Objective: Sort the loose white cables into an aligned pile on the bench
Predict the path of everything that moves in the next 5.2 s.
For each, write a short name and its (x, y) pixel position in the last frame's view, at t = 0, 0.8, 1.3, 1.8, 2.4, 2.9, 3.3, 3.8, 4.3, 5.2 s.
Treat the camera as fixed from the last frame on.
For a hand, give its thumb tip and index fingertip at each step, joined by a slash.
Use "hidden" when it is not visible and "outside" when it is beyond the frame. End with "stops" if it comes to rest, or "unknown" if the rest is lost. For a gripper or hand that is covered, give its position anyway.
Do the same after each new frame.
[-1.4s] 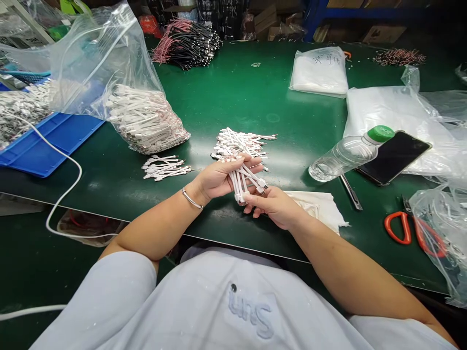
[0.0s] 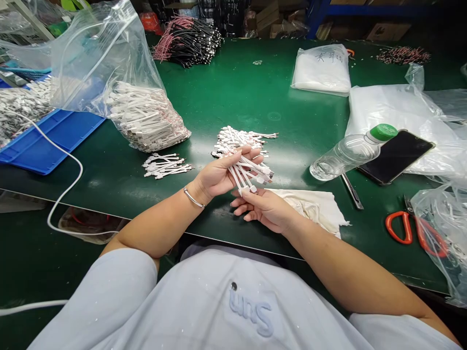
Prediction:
bunch of short white cables: (247, 175) (242, 180) (239, 179) (254, 195) (264, 183) (264, 178) (265, 179) (265, 176) (269, 173) (260, 181)
left hand: (242, 154)/(248, 148) (242, 160)/(250, 158) (241, 160)/(250, 159) (267, 196)/(277, 191) (258, 180)/(256, 139) unknown
right hand: (237, 190)/(234, 194) (239, 193)/(243, 200) (266, 165)/(272, 188) (271, 169)/(233, 200) (249, 198)/(242, 195) (247, 198)/(238, 192) (250, 198)/(240, 192) (248, 188)/(242, 187) (252, 185)/(248, 184) (248, 199)/(238, 199)

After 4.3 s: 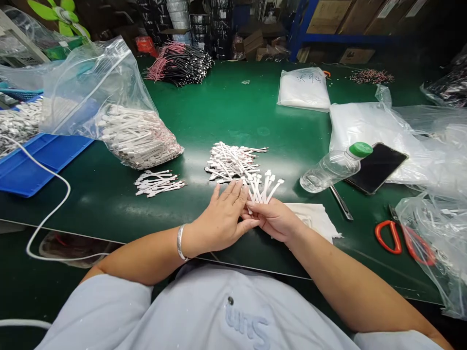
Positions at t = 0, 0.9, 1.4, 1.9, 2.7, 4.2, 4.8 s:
bunch of short white cables: (260, 190) (252, 199) (251, 196) (233, 231) hidden hidden hidden
bunch of short white cables: hidden hidden hidden hidden hidden (247, 181) (259, 181)
left hand: (256, 221)/(249, 188) (253, 197)/(255, 194) (250, 195)/(246, 175) (220, 228)/(216, 234) unknown
right hand: (245, 203)/(241, 201) (241, 219)/(232, 217) (238, 217)/(238, 221) (227, 241)/(228, 241) (226, 241)/(222, 236) (249, 182)/(249, 191) (254, 193)/(251, 188)

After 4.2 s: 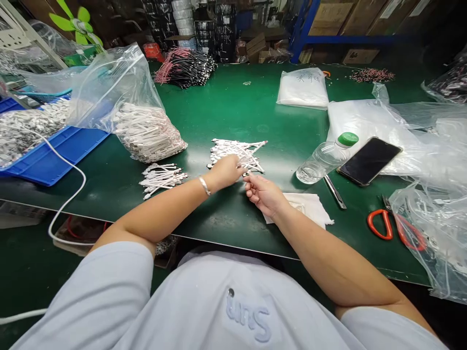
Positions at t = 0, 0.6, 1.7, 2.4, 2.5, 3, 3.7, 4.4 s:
bunch of short white cables: (244, 172) (254, 169) (236, 187) stops
left hand: (243, 171)/(239, 172) (256, 180)/(255, 186) (246, 180)/(250, 179) (234, 171)/(239, 170) stops
right hand: (246, 172)/(246, 180) (249, 179)/(247, 175) (230, 197)/(228, 208) (234, 196)/(237, 201) (237, 192)/(241, 198) (237, 188)/(241, 195) (235, 191)/(238, 196) (234, 195)/(236, 198)

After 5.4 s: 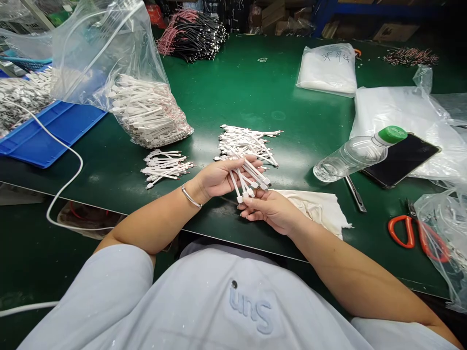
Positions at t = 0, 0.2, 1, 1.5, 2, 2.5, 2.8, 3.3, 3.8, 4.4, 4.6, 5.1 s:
bunch of short white cables: (247, 181) (248, 181) (261, 191) (245, 192) (244, 193) (249, 189) (257, 186) (248, 192) (238, 202) (239, 213) (237, 217) (190, 210)
left hand: (244, 161)/(255, 159) (245, 161)/(254, 158) (274, 226)/(281, 165) (249, 153)/(256, 166) (250, 169)/(256, 168) (233, 139)/(249, 157) (253, 175)/(266, 185) (259, 198)/(265, 192) (259, 198)/(261, 202) (256, 213)/(260, 212) (253, 216)/(259, 214) (195, 187)/(199, 188)
right hand: (239, 200)/(241, 199) (238, 208)/(245, 215) (249, 204)/(243, 200) (239, 217)/(230, 210) (239, 218)/(231, 211) (239, 211)/(232, 203) (241, 208)/(234, 203) (237, 213)/(231, 213) (248, 216)/(260, 226) (250, 200)/(248, 191) (248, 204)/(250, 202) (263, 191)/(275, 192)

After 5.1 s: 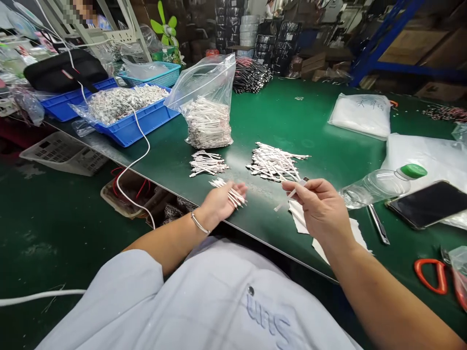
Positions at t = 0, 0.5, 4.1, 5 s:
bunch of short white cables: (229, 193) (213, 166) hidden hidden
single short white cable: (290, 194) (302, 246) hidden hidden
left hand: (232, 180)/(236, 180) (242, 180)/(246, 175) unknown
right hand: (295, 184)/(302, 190) (304, 236)/(299, 231) unknown

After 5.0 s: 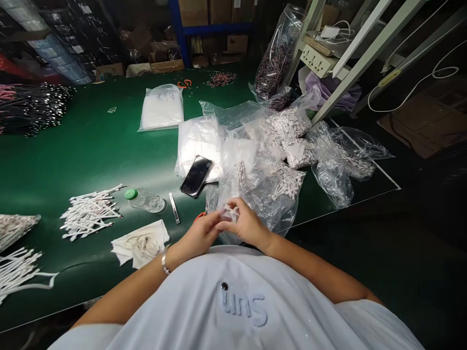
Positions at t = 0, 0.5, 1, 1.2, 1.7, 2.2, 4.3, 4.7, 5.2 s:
small clear plastic bag of cables: (230, 211) (253, 185) (249, 183) (249, 183) (251, 184) (253, 183) (262, 203) (274, 205) (382, 75)
left hand: (229, 225)/(233, 216) (241, 192)/(236, 187) (231, 194)/(225, 188) (232, 196)/(227, 190) (233, 196)/(230, 188) (231, 196)/(228, 189) (268, 211)/(268, 214) (264, 196)/(265, 190) (246, 202)/(249, 203)
right hand: (218, 225)/(226, 212) (272, 178)/(271, 184) (270, 171)/(270, 174) (270, 174)/(271, 178) (272, 177)/(273, 179) (273, 176)/(275, 179) (255, 197)/(243, 211) (290, 209)/(273, 210) (378, 99)/(390, 84)

